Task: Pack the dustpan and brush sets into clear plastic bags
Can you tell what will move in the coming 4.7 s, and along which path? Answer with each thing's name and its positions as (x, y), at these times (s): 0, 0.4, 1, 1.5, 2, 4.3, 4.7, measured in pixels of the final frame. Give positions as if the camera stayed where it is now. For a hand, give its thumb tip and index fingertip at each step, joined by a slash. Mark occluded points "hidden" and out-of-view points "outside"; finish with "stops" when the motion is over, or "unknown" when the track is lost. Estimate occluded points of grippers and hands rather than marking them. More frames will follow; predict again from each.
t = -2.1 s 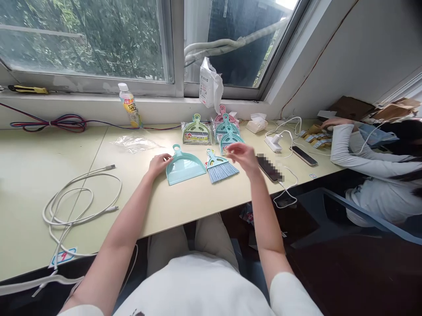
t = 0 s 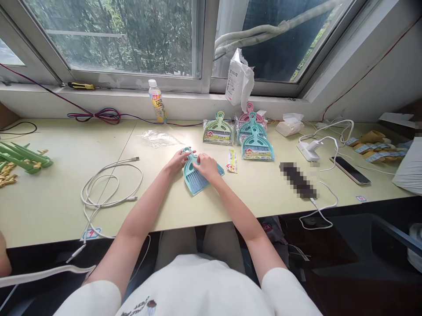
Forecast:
teal dustpan: (200, 172) (198, 171) (196, 171) (195, 171) (196, 172) (203, 160) (201, 159)
small teal brush: (195, 176) (193, 175) (191, 174) (191, 174) (191, 174) (204, 162) (202, 161)
left hand: (192, 153)/(191, 149) (194, 154)/(191, 147) (191, 147)/(191, 147) (192, 147)/(190, 149) (192, 148)/(190, 148) (198, 159)/(199, 152) (195, 152)/(197, 147)

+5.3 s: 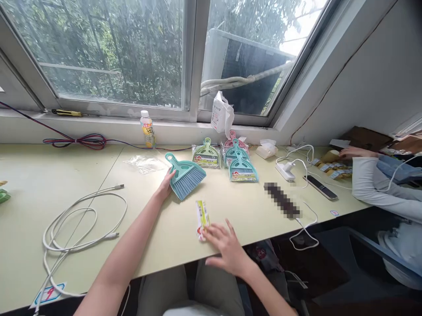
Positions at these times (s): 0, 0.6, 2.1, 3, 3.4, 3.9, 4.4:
yellow paper label: (202, 219) (222, 163) (194, 174) stops
left hand: (178, 170)/(178, 166) (180, 173)/(180, 170) (185, 181)/(185, 171) (188, 182)/(184, 172) (182, 175)/(184, 172) (158, 177)/(165, 172) (168, 176)/(167, 173)
right hand: (206, 256)/(201, 231) (229, 168)/(227, 164) (196, 175)/(199, 172) stops

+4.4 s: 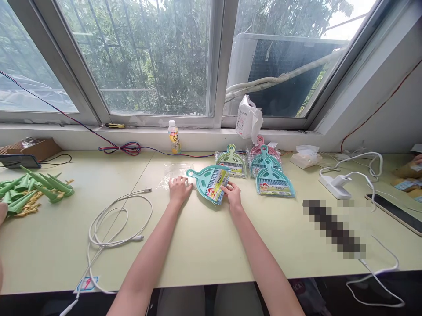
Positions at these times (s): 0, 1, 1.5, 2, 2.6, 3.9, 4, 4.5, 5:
teal dustpan: (210, 183) (217, 179) (212, 181) (210, 179) (211, 179) (218, 175) (219, 175) (222, 175) (217, 175)
small teal brush: (211, 183) (218, 180) (212, 181) (211, 180) (211, 180) (219, 178) (219, 178) (223, 177) (218, 176)
yellow paper label: (217, 185) (222, 183) (217, 185) (217, 185) (218, 185) (223, 187) (223, 188) (225, 190) (220, 185)
clear plastic bag: (174, 173) (184, 163) (193, 163) (188, 165) (193, 164) (217, 174) (218, 174) (222, 177) (219, 177)
left hand: (191, 183)/(190, 180) (188, 184)/(196, 171) (195, 185)/(202, 173) (187, 176)/(180, 171) (198, 182)/(193, 170) (215, 191)/(205, 171) (217, 191)/(206, 171) (219, 194)/(209, 171) (214, 188)/(202, 168)
right hand: (220, 186)/(225, 182) (224, 185)/(229, 183) (220, 186)/(225, 183) (219, 186)/(224, 184) (221, 185)/(226, 182) (224, 184)/(225, 184) (226, 184)/(225, 184) (233, 182)/(231, 184) (221, 185)/(224, 182)

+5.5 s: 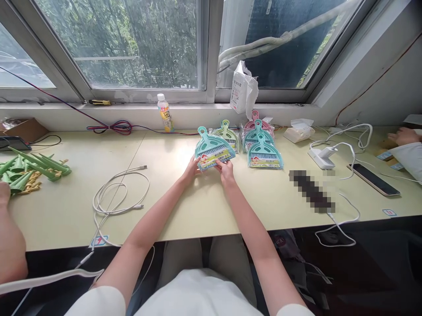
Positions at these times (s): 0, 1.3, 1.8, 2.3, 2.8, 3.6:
teal dustpan: (212, 149) (202, 153) (202, 156) (208, 154) (205, 154) (221, 140)
small teal brush: (213, 151) (202, 155) (203, 157) (208, 156) (205, 156) (221, 141)
yellow paper label: (215, 159) (203, 161) (203, 165) (208, 162) (204, 164) (221, 146)
clear plastic bag: (213, 153) (203, 157) (203, 160) (208, 158) (205, 158) (221, 141)
left hand: (203, 158)/(204, 152) (193, 164)/(193, 164) (196, 168)/(198, 166) (199, 174)/(193, 147) (196, 160)/(195, 156) (194, 156)/(197, 157)
right hand: (215, 159)/(220, 156) (219, 154)/(217, 157) (219, 157)/(219, 148) (225, 159)/(223, 154) (220, 164)/(221, 159) (236, 148)/(235, 142)

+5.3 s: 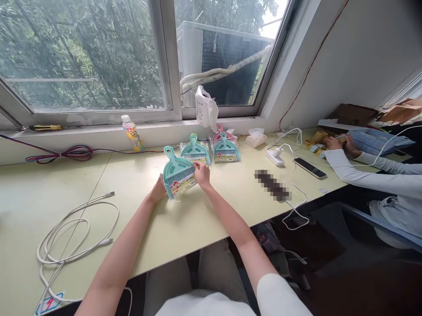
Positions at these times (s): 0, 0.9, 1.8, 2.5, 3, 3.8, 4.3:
teal dustpan: (179, 173) (171, 170) (184, 172) (193, 165) (184, 174) (187, 184) (187, 183)
small teal brush: (179, 175) (172, 171) (185, 173) (194, 166) (185, 175) (181, 187) (181, 187)
yellow paper label: (184, 183) (179, 176) (190, 176) (197, 171) (190, 177) (231, 181) (231, 181)
clear plastic bag: (181, 177) (173, 172) (158, 170) (146, 163) (152, 166) stops
left hand: (162, 171)/(177, 170) (162, 174)/(164, 166) (143, 169)/(150, 166) (137, 171)/(145, 168) (174, 177)/(177, 172) stops
right hand: (196, 165)/(192, 163) (186, 173)/(188, 180) (194, 170)/(199, 167) (202, 167)/(207, 165) (194, 173)/(197, 169) (182, 176)/(184, 174) (181, 175)/(184, 174)

